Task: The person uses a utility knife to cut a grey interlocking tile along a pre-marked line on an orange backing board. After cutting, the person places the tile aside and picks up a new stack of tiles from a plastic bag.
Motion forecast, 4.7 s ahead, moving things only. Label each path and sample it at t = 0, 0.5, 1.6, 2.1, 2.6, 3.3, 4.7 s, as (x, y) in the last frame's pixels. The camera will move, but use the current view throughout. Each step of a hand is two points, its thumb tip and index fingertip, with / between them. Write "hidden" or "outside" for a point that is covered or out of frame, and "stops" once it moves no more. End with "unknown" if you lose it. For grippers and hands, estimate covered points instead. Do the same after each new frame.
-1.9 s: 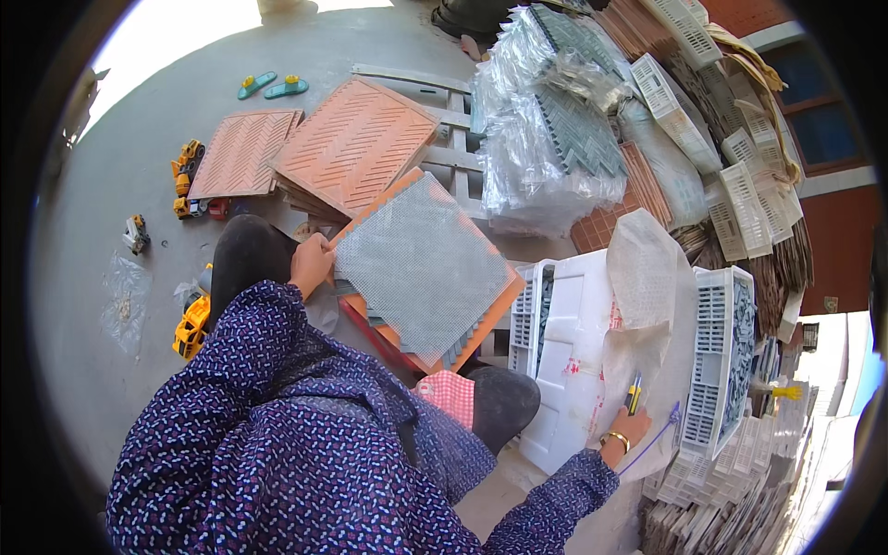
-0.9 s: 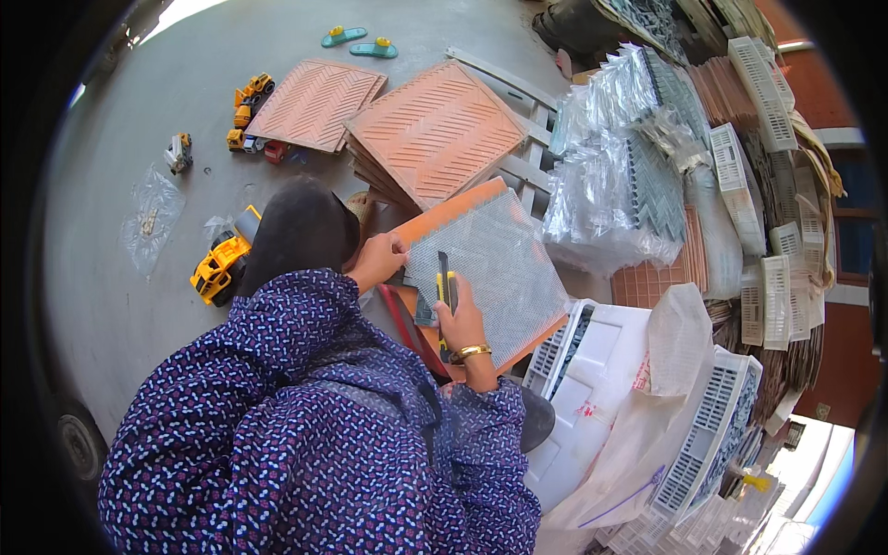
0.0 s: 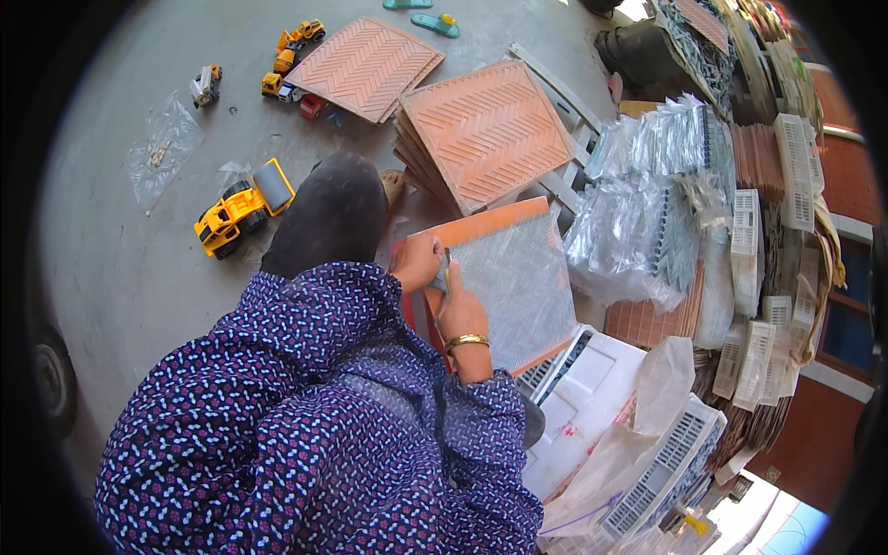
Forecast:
yellow and black utility knife: (448, 282) (441, 300) (493, 345) (561, 301) (550, 296) (518, 340) (508, 271)
grey mesh-backed mosaic tile sheet: (511, 290) (508, 294) (504, 288) (482, 287) (490, 289) (484, 292) (494, 298)
left hand: (439, 255)/(435, 255) (440, 252)/(436, 252) (341, 111)/(336, 112) (426, 314)/(426, 306) (423, 249)/(418, 255) (483, 218)/(481, 215) (497, 232)/(493, 231)
right hand: (447, 295)/(458, 262) (443, 316)/(452, 282) (488, 348)/(515, 328) (546, 310)/(573, 300) (552, 308)/(555, 300) (508, 346)/(532, 332) (509, 287)/(516, 253)

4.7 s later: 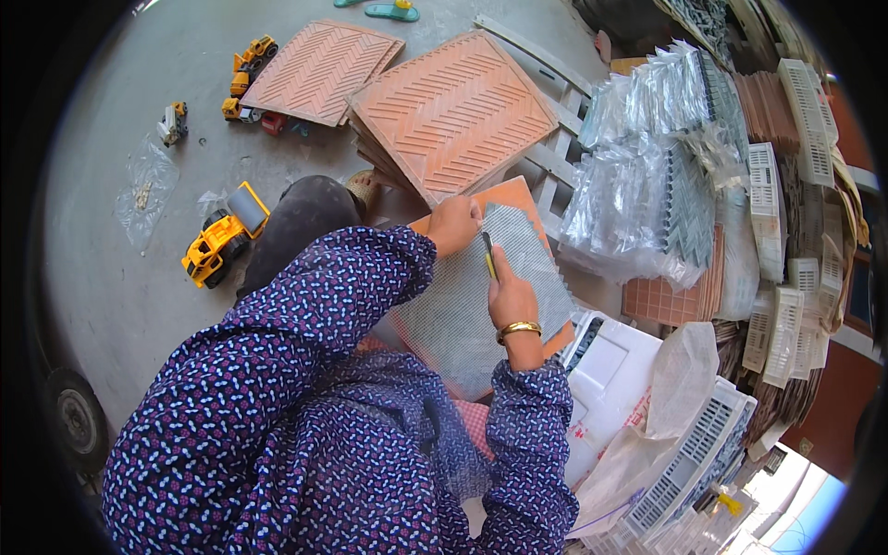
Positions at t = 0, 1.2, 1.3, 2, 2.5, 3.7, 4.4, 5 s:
yellow and black utility knife: (491, 265) (471, 279) (461, 282) (439, 278) (448, 301) (449, 261) (445, 289) (445, 297)
left hand: (477, 222)/(473, 222) (472, 227)/(470, 224) (471, 226)/(471, 224) (469, 225)/(468, 223) (443, 130)/(443, 132) (432, 259)/(425, 255) stops
right hand: (495, 283)/(499, 245) (469, 280)/(486, 250) (461, 281)/(479, 252) (440, 274)/(463, 249) (451, 299)/(474, 275) (459, 276)/(454, 242) (449, 307)/(455, 273) (444, 315)/(454, 277)

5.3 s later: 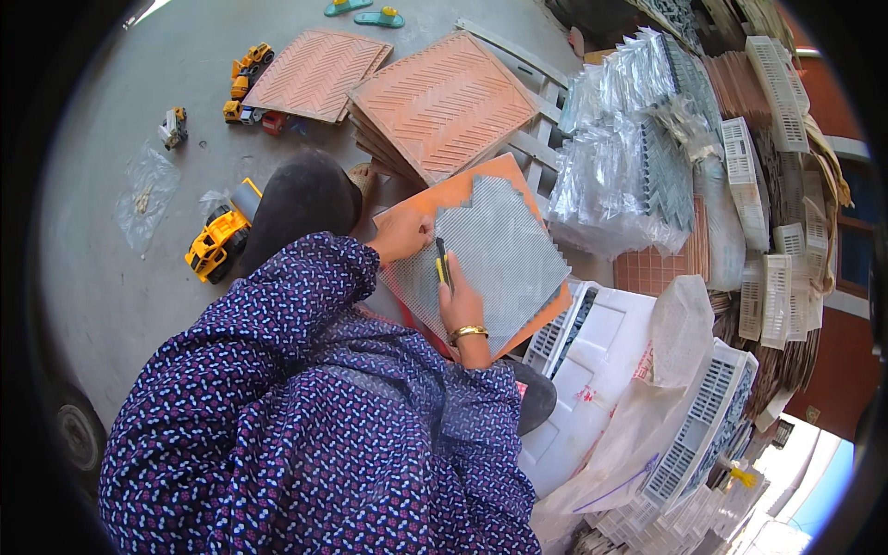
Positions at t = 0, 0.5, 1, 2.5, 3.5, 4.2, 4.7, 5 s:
yellow and black utility knife: (444, 269) (436, 273) (420, 277) (538, 234) (459, 250) (446, 257) (438, 260) (434, 259)
grey mesh-backed mosaic tile sheet: (479, 266) (480, 266) (481, 268) (468, 262) (482, 282) (481, 284) (480, 283) (486, 288)
left hand: (426, 239)/(424, 237) (428, 237)/(427, 232) (424, 230)/(425, 225) (396, 248)/(388, 248) (441, 207)/(439, 202) stops
right hand: (442, 286)/(453, 250) (435, 284)/(449, 252) (417, 284)/(435, 255) (528, 245)/(546, 231) (458, 249)/(475, 218) (442, 251)/(453, 224) (433, 251)/(446, 230) (430, 251)/(447, 231)

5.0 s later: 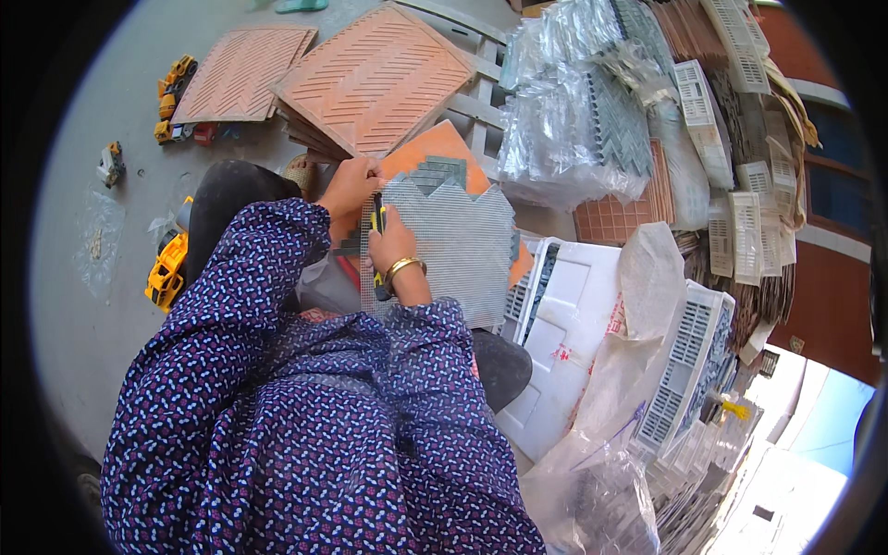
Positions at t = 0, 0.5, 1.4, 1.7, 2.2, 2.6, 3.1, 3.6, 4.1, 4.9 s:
yellow and black utility knife: (379, 239) (379, 228) (400, 211) (393, 207) (388, 211) (399, 216) (395, 229) (492, 247) (482, 302) (442, 235)
grey mesh-backed mosaic tile sheet: (437, 257) (427, 234) (428, 249) (427, 247) (425, 248) (425, 248) (424, 246) (423, 243) (418, 247) (415, 244)
left hand: (380, 181)/(375, 178) (350, 170)/(342, 169) (372, 199)/(366, 200) (372, 198)/(367, 200) (370, 203)/(365, 203) (369, 202)/(365, 200) (364, 203)/(361, 201) (365, 191)/(364, 174) (404, 166)/(410, 159) (403, 166)/(405, 157)
right hand: (373, 232)/(387, 207) (372, 239)/(395, 216) (407, 226)/(401, 191) (405, 217)/(389, 189) (409, 219)/(387, 196) (408, 226)/(391, 196) (406, 241)/(399, 208) (485, 248)/(495, 235) (472, 312)/(486, 308) (441, 237)/(450, 213)

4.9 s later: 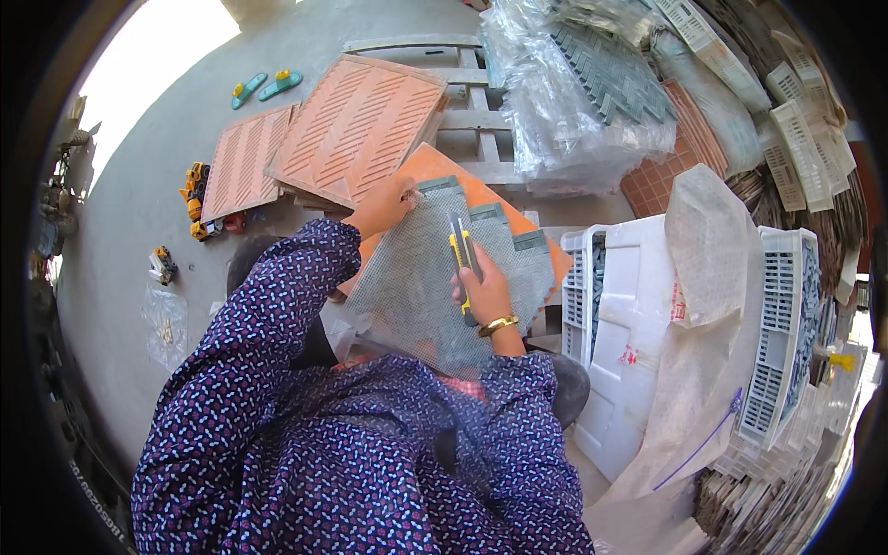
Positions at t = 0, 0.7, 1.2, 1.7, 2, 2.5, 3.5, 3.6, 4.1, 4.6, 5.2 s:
yellow and black utility knife: (465, 264) (440, 228) (431, 221) (424, 236) (420, 247) (413, 250) (417, 261) (409, 264) (397, 286) (389, 288) (399, 286)
left hand: (411, 203)/(411, 193) (404, 196)/(403, 189) (404, 198)/(402, 189) (405, 193)/(402, 186) (403, 205)/(398, 197) (396, 210)/(391, 206) (388, 231)/(383, 226) (385, 232)/(380, 228) (380, 233)/(375, 229) (375, 245)/(369, 240) (364, 267)/(358, 263)
right hand: (463, 267)/(469, 239) (443, 246)/(448, 212) (437, 240)/(441, 208) (430, 253)/(430, 220) (426, 266)/(427, 231) (419, 267)/(419, 233) (419, 273)/(421, 237) (414, 281)/(414, 247) (399, 304)/(403, 270) (396, 308)/(394, 270) (400, 301)/(403, 267)

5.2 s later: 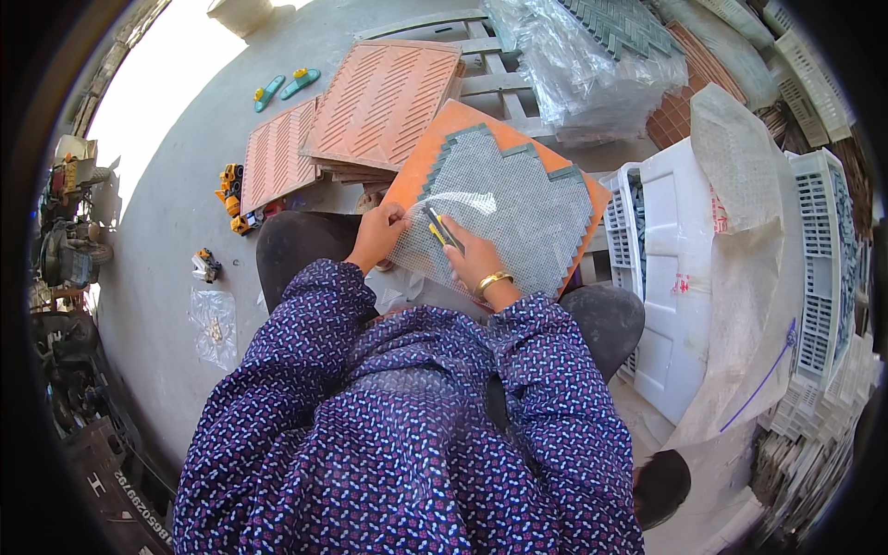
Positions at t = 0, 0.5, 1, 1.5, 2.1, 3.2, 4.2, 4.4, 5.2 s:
yellow and black utility knife: (444, 236) (428, 259) (425, 251) (418, 263) (406, 260) (536, 176) (515, 232) (473, 172) (462, 162)
left hand: (407, 224)/(402, 221) (407, 214)/(402, 215) (401, 210)/(397, 211) (400, 207)/(397, 208) (394, 208)/(394, 208) (407, 252)/(401, 249) (433, 149)/(431, 148) (434, 150)/(427, 143) (438, 154)/(431, 150)
right hand: (446, 250)/(446, 218) (435, 279)/(427, 243) (429, 271)/(428, 238) (427, 287)/(422, 250) (412, 277)/(411, 243) (542, 201)/(551, 176) (513, 250)/(525, 218) (479, 189)/(474, 152) (469, 176)/(461, 147)

